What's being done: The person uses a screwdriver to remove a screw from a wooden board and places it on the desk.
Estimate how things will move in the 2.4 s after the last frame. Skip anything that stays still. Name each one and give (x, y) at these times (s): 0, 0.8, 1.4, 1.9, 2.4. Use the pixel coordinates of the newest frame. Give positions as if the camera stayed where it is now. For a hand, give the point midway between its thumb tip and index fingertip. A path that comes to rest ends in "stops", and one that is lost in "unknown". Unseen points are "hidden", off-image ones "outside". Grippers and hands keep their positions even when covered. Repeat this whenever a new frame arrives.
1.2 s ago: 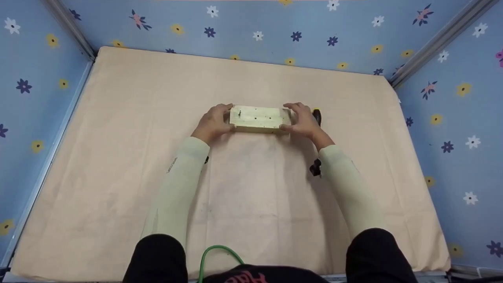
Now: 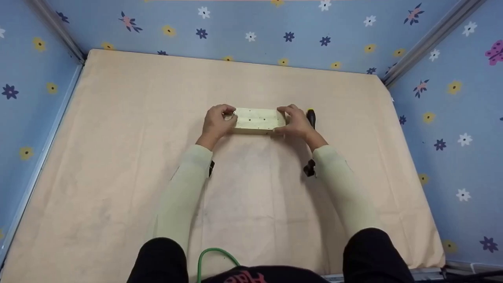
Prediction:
small dark metal screw: (234, 116) hidden hidden (198, 116) (199, 118)
left hand: (230, 110) (230, 110) (221, 104) (198, 112) (197, 115)

